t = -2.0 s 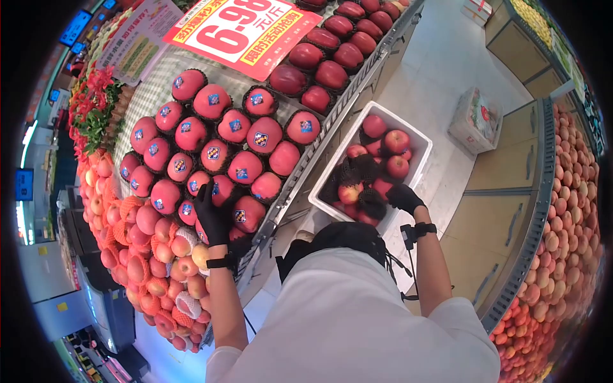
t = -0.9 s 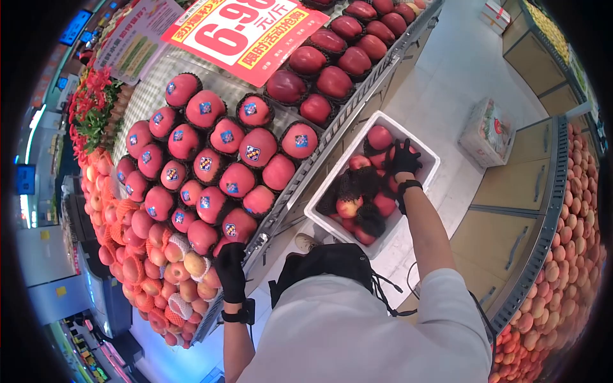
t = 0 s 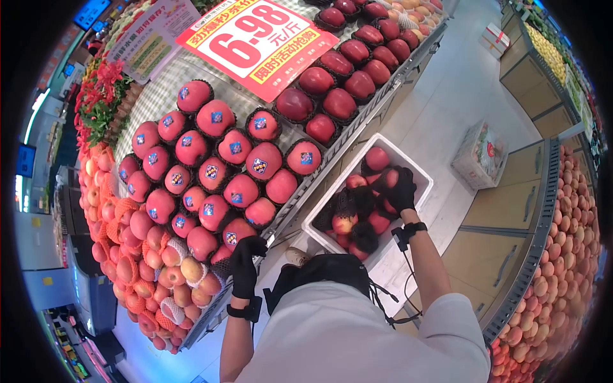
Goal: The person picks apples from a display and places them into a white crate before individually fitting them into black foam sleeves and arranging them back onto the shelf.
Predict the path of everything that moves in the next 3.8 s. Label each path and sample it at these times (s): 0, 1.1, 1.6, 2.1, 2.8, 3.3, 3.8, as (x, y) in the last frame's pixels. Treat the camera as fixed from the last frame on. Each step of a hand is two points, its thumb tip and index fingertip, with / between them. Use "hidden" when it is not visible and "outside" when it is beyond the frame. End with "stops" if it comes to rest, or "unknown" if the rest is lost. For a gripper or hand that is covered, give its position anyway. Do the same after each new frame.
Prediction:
red apple with blue sticker: (389, 179) (288, 224) (300, 213) (295, 218) (284, 214) (280, 220) (279, 221)
left hand: (250, 244)/(260, 243) (271, 243)/(265, 211) (261, 232)/(266, 208) (266, 230)/(258, 212) (247, 226)/(245, 210) (241, 228)/(238, 215) (258, 236)/(248, 221)
right hand: (384, 189)/(394, 169) (291, 239)/(301, 188) (324, 198)/(302, 194) (301, 226)/(303, 195) (281, 230)/(294, 184) (274, 235)/(290, 189) (274, 236)/(289, 190)

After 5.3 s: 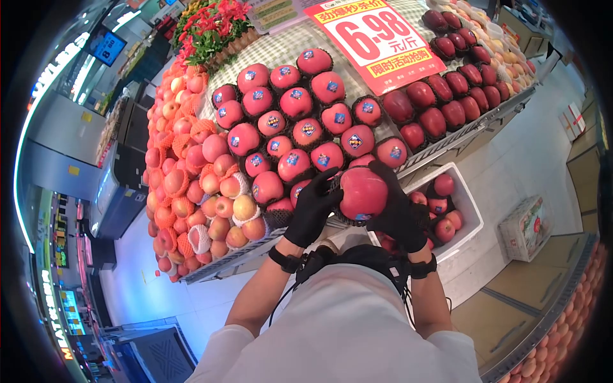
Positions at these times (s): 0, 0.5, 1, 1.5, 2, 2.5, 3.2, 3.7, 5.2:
red apple with blue sticker: (362, 193) (365, 190) (364, 199) (374, 195) (357, 193) (357, 206) (354, 201) (352, 198) (345, 196)
black foam net sleeve: (338, 196) (338, 188) (337, 183) (350, 188) (351, 172) (344, 186) (371, 199) (351, 175) (334, 175)
left hand: (341, 192)/(337, 172) (338, 190)/(331, 175) (335, 194)/(329, 172) (340, 187)/(338, 167) (357, 215)/(347, 169) (354, 223)/(347, 181) (345, 195)/(351, 184) (354, 221)/(339, 172) (334, 191)/(332, 171)
right hand: (357, 222)/(374, 165) (360, 210)/(375, 166) (364, 218)/(368, 181) (381, 208)/(382, 177) (364, 209)/(369, 176) (378, 191)/(374, 186) (364, 202)/(374, 172) (358, 218)/(365, 174) (364, 197)/(360, 181)

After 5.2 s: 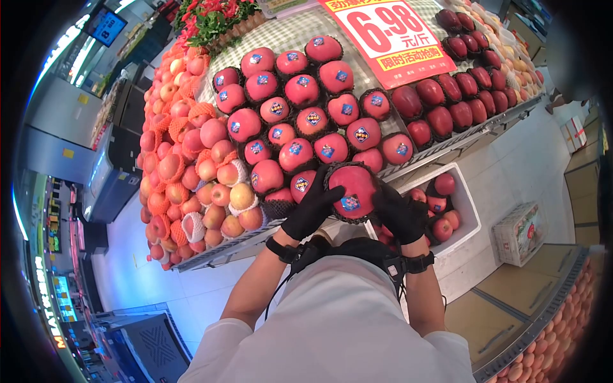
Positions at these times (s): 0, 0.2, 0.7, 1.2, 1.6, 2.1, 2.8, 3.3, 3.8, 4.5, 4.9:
red apple with blue sticker: (351, 191) (353, 193) (369, 178) (366, 184) (368, 190) (352, 191) (349, 193) (388, 180) (349, 189) (336, 190) (326, 179)
black foam net sleeve: (341, 169) (343, 170) (350, 169) (345, 172) (358, 168) (338, 172) (333, 189) (392, 182) (326, 186) (314, 188) (305, 177)
left hand: (341, 186)/(339, 165) (349, 195)/(339, 161) (348, 189)/(341, 160) (352, 196)/(345, 164) (340, 186)/(342, 166) (327, 179)/(350, 171) (317, 172)/(344, 172) (321, 177)/(344, 169) (340, 201)/(344, 166) (311, 172)/(332, 164) (296, 166)/(318, 155)
right hand: (371, 194)/(366, 177) (368, 199)/(368, 177) (386, 190)/(380, 166) (382, 199)/(385, 173) (380, 201)/(388, 167) (358, 202)/(365, 177) (340, 216)/(360, 163) (388, 202)/(393, 173) (348, 217)/(376, 158) (349, 182)/(353, 157) (320, 201)/(335, 151)

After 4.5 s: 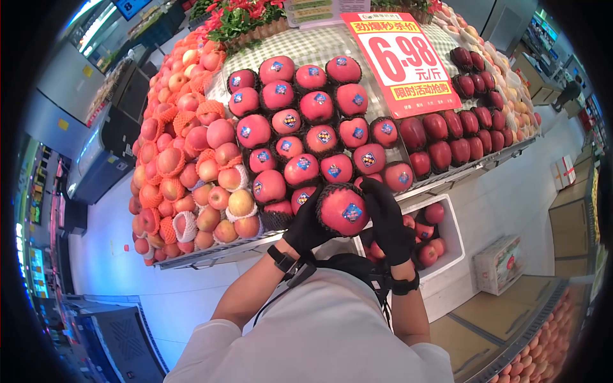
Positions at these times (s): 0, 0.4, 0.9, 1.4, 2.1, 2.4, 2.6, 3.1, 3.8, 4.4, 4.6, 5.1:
red apple with blue sticker: (344, 211) (338, 199) (336, 200) (331, 185) (310, 46) (309, 54) (309, 58) (308, 59) (344, 70) stops
black foam net sleeve: (323, 206) (317, 195) (323, 197) (317, 184) (302, 50) (302, 58) (302, 61) (299, 60) (331, 77) stops
left hand: (326, 191)/(344, 186) (312, 184)/(333, 175) (311, 178)/(335, 176) (297, 165)/(320, 162) (243, 166)/(263, 163) (237, 167)/(256, 167) (235, 166)/(253, 166) (239, 166)/(255, 166) (245, 181)/(242, 195) (273, 189)/(270, 209) (283, 189)/(280, 208) (304, 192)/(297, 205)
right hand: (360, 205)/(366, 182) (332, 220)/(354, 175) (329, 225)/(334, 167) (318, 203)/(327, 155) (313, 53)/(299, 31) (315, 58)/(297, 41) (315, 64)/(296, 46) (308, 68)/(297, 45) (337, 43)/(349, 54) (424, 181)/(424, 194) (430, 232)/(428, 229) (417, 260)/(413, 258)

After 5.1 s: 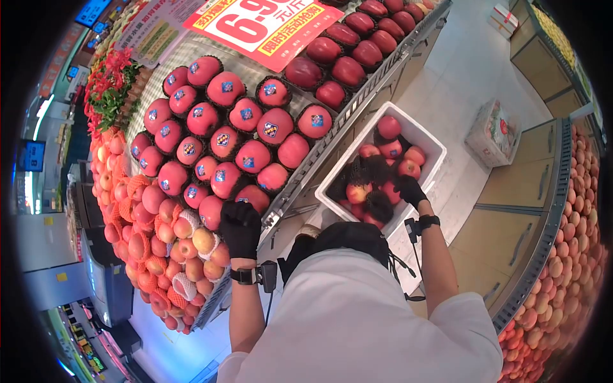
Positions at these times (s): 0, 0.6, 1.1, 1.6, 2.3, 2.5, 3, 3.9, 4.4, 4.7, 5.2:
black foam net sleeve: (373, 169) (366, 167) (360, 159) (302, 190) (307, 194) (298, 202) (283, 215) (273, 210) (261, 169) (275, 156) (256, 151)
red apple with blue sticker: (389, 127) (389, 127) (389, 127) (389, 127) (389, 127) (389, 127) (389, 127) (391, 126) (366, 140) (321, 164) (282, 174)
left hand: (226, 204)/(227, 219) (221, 209)/(225, 221) (288, 200)/(291, 184) (289, 197)/(284, 180) (286, 206)/(289, 191) (281, 212)/(282, 197) (265, 226)/(266, 219) (262, 224)/(268, 218) (261, 190)/(265, 183) (275, 182)/(271, 166) (282, 195)/(272, 171)
right hand: (397, 184)/(392, 184) (362, 167)/(366, 165) (373, 146)/(369, 135) (316, 175)/(318, 157) (321, 187)/(314, 178) (362, 171)/(355, 168) (390, 150)/(397, 144) (381, 130)/(400, 121) (361, 160)/(376, 127) (320, 189)/(323, 141) (285, 202)/(285, 146)

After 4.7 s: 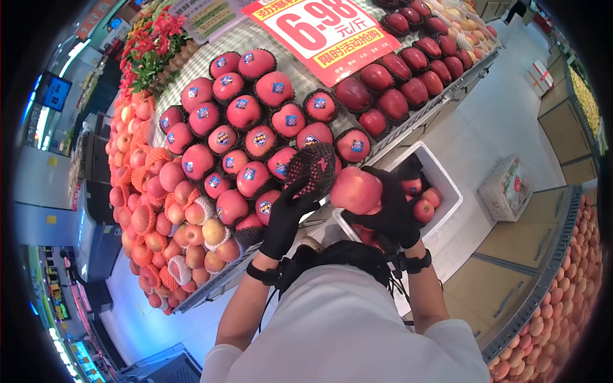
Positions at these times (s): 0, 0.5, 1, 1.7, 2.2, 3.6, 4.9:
black foam net sleeve: (311, 170) (293, 162) (296, 165) (293, 164) (260, 170) (300, 171) (282, 197)
red apple with blue sticker: (356, 191) (308, 200) (295, 217) (294, 209) (296, 222) (297, 222) (277, 250)
left hand: (311, 198)/(308, 180) (316, 212)/(309, 185) (306, 217)/(312, 188) (307, 214)/(303, 195) (310, 226)/(290, 188) (285, 199)/(309, 187) (295, 212)/(294, 189)
right hand: (353, 215)/(366, 171) (319, 221)/(335, 168) (304, 221)/(321, 170) (321, 221)/(334, 174) (319, 230)/(325, 183) (323, 217)/(330, 172) (308, 238)/(306, 184)

